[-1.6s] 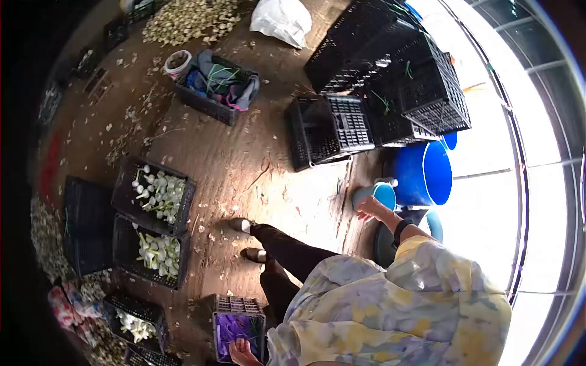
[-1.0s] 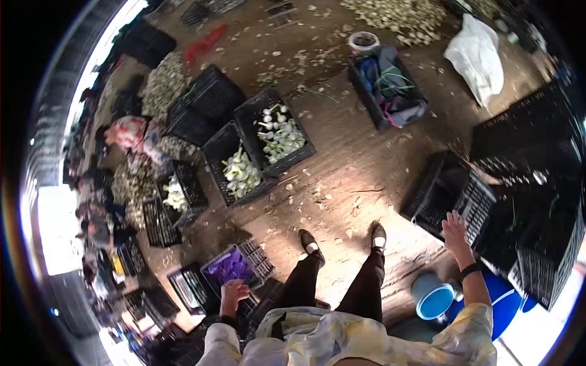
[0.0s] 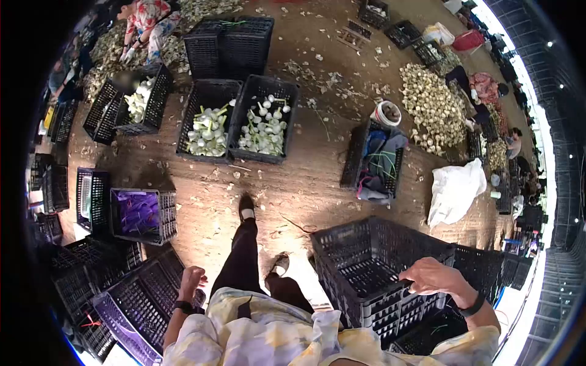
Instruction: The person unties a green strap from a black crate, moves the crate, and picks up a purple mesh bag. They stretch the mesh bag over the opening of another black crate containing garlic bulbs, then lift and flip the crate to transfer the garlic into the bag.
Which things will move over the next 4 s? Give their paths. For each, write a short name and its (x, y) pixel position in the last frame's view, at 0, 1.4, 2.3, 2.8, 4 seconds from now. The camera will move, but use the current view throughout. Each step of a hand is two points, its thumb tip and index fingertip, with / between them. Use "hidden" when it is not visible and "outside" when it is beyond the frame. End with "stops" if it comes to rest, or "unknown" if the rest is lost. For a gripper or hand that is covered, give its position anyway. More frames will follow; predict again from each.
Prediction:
black plastic crate: (377, 274) (230, 127) (252, 116) stops
purple mesh bag: hidden hidden (141, 207) (166, 146) (228, 36)
bundle of purple mesh bags: (137, 212) (137, 212) (136, 208) (127, 201) (138, 207)
left hand: (201, 271)/(204, 274) (140, 242)/(142, 240) (141, 204)/(146, 206) (133, 201)/(138, 202) (229, 45)/(225, 46)
right hand: (411, 287)/(403, 280) (148, 179)/(150, 180) (142, 209)/(143, 209) (154, 132)/(157, 134) (214, 42)/(225, 36)

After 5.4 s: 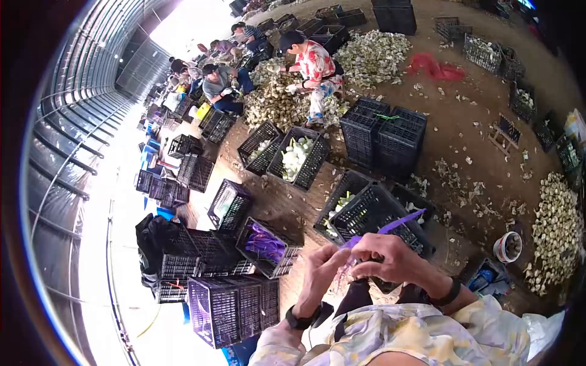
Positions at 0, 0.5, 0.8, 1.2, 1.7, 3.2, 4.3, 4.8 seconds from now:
purple mesh bag: (371, 235) (377, 240) (361, 233) (378, 234) (367, 243) (365, 250) (373, 243) (363, 211)
left hand: (344, 252)/(341, 263) (355, 240)/(370, 249) (350, 242)/(351, 247) (391, 272)/(386, 271) (358, 243)/(361, 245) (324, 261)/(322, 269) (310, 257)/(312, 260) (312, 232)/(314, 235)
right hand: (355, 275)/(357, 252) (375, 239)/(374, 246) (367, 228)/(367, 234) (378, 202)/(381, 210) (368, 213)/(373, 223) (395, 231)/(391, 237) (402, 222)/(405, 221) (394, 173)/(397, 177)

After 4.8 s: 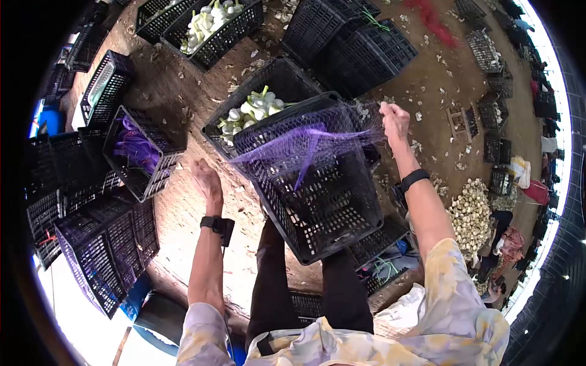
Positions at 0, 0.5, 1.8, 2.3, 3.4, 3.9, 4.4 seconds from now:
purple mesh bag: (307, 144) (301, 144) (318, 166) (335, 179) (310, 175) (318, 196) (321, 198)
left hand: (200, 159)/(203, 164) (222, 186)/(225, 191) (263, 216)/(268, 219) (286, 246)/(288, 249) (291, 250)/(295, 253) (289, 261)/(292, 263) (294, 264)/(297, 266)
right hand: (383, 103)/(382, 111) (367, 120)/(365, 132) (384, 176)/(384, 180) (406, 186)/(404, 195) (372, 102)/(378, 108) (392, 166)/(388, 167) (387, 211)/(383, 216)

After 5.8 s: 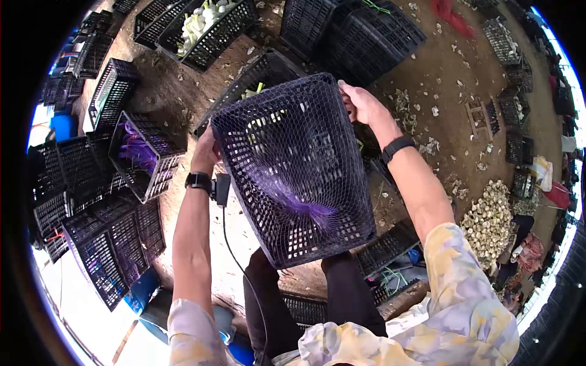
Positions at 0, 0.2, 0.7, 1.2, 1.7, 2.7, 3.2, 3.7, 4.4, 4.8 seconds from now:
black plastic crate: (295, 171) (292, 165) (277, 152) (269, 142) (285, 154) (288, 167) (296, 176) (155, 239) (65, 281) (72, 277)
purple mesh bag: (295, 188) (289, 183) (249, 150) (227, 131) (285, 162) (265, 170) (302, 191) (127, 280) (64, 280) (61, 279)
left hand: (212, 121)/(221, 129) (211, 122)/(210, 133) (213, 122)/(219, 126) (209, 118)/(208, 120) (217, 113)/(224, 113) (263, 226)/(269, 227) (274, 223)/(274, 217) (155, 302)/(156, 287) (68, 304)/(67, 305) (64, 296)/(66, 303)
right hand: (342, 83)/(339, 95) (337, 82)/(337, 92) (329, 76)/(325, 75) (320, 74)/(319, 74) (311, 73)/(311, 80) (365, 242)/(358, 236) (363, 212)/(376, 188) (205, 279)/(203, 263) (83, 250)/(90, 242) (227, 292)/(233, 288)

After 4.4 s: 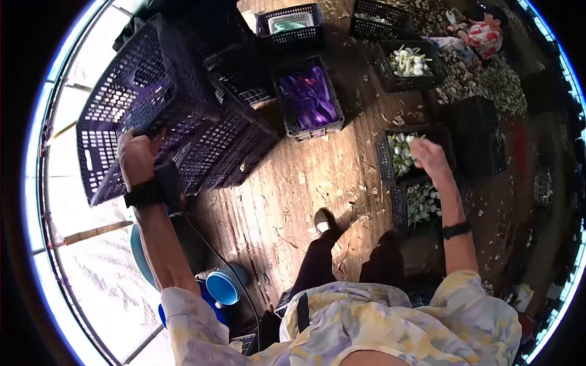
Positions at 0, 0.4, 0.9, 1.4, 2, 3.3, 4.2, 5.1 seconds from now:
black plastic crate: (146, 110) (157, 118) (160, 115) (177, 122) (164, 124) (164, 124) hidden hidden
black plastic crate: (326, 309) (326, 309) (326, 309) (326, 309) (326, 309) (326, 309) (313, 323) (447, 218)
purple mesh bag: (139, 108) (131, 102) (140, 83) (155, 94) (129, 110) (129, 110) hidden hidden
left hand: (149, 134)/(140, 132) (154, 118)/(142, 129) (176, 106)/(172, 97) (190, 132)/(196, 144) (288, 201)/(283, 202) (415, 322)/(417, 319) (334, 186)/(328, 183) (352, 123)/(348, 125)
right hand: (415, 146)/(412, 147) (435, 239)/(432, 239) (445, 243)/(442, 244) (435, 284)/(433, 285) (432, 304)/(430, 304) (286, 232)/(288, 229) (287, 309)/(289, 309) (435, 266)/(434, 268)

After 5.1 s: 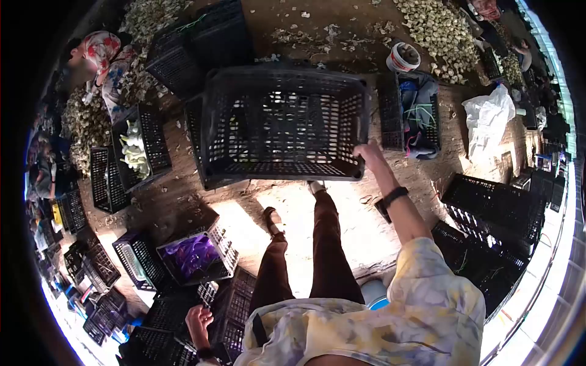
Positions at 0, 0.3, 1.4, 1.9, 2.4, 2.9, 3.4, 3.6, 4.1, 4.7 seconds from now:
black plastic crate: (286, 124) (260, 108) stops
purple mesh bag: hidden hidden hidden hidden hidden hidden (244, 234) (286, 192) (190, 231) (221, 62)
bundle of purple mesh bags: (191, 255) (191, 255) (195, 251) (187, 258) (192, 256) (186, 258) (189, 254) (190, 254) (175, 261) (175, 261)
left hand: (199, 308)/(201, 308) (241, 325)/(245, 324) (208, 242)/(204, 239) (202, 261)/(204, 258) (202, 261)/(204, 260) (196, 259)/(198, 256) (197, 254)/(199, 253) (195, 251)/(201, 254) (141, 218)/(143, 218) (237, 72)/(235, 73)
right hand: (355, 152)/(360, 146) (323, 102)/(333, 101) (271, 236)/(278, 231) (186, 256)/(184, 251) (211, 235)/(212, 234) (208, 251)/(207, 249) (266, 218)/(267, 218) (309, 227)/(312, 227) (328, 243)/(332, 240) (229, 68)/(248, 44)

